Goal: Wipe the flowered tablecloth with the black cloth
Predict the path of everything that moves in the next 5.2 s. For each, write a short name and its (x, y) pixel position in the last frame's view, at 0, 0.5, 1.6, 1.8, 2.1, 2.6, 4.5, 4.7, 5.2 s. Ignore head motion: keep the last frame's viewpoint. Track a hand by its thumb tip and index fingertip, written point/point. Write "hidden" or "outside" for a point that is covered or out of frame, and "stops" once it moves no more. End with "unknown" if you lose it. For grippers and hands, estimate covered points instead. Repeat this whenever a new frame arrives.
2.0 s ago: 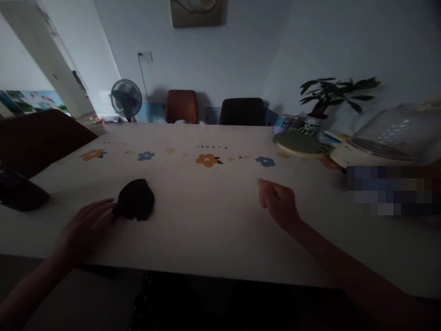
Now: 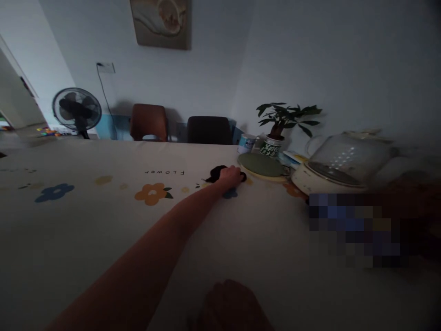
black cloth: (223, 176) (220, 202) (223, 208) (207, 182) (200, 167) (212, 190) hidden (168, 224) (134, 209)
left hand: (242, 177)/(236, 173) (232, 209)/(225, 206) (232, 214)/(229, 206) (220, 180)/(221, 175) (215, 164)/(208, 164) (224, 200)/(222, 186) unknown
right hand: (197, 300)/(209, 329) (206, 287)/(212, 302) (194, 285)/(205, 298) (185, 285)/(203, 302) (171, 308)/(187, 314) (195, 267)/(205, 279) (200, 287)/(208, 300) (202, 281)/(208, 293) (199, 299)/(207, 313)

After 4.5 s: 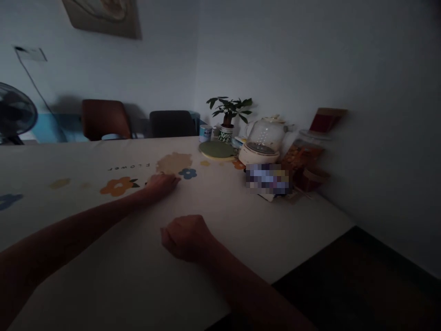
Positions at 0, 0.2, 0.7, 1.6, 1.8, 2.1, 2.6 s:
black cloth: hidden (139, 205) (104, 200) (121, 190) (124, 188) (117, 225) (158, 214)
right hand: (162, 230)/(171, 240) (163, 227)/(171, 237) (159, 233)/(169, 245) (160, 229)/(170, 242) (159, 230)/(169, 240) (160, 227)/(170, 237) (173, 213)/(180, 224)

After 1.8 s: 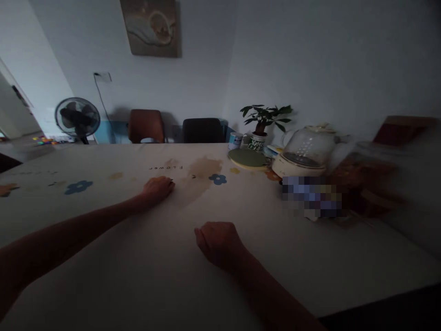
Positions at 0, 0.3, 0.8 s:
black cloth: (161, 187) (157, 218) (191, 214)
left hand: (173, 184)/(169, 187) (168, 223)/(176, 212) (200, 207)/(206, 199)
right hand: (198, 229)/(204, 242) (199, 227)/(205, 239) (210, 216)/(213, 228)

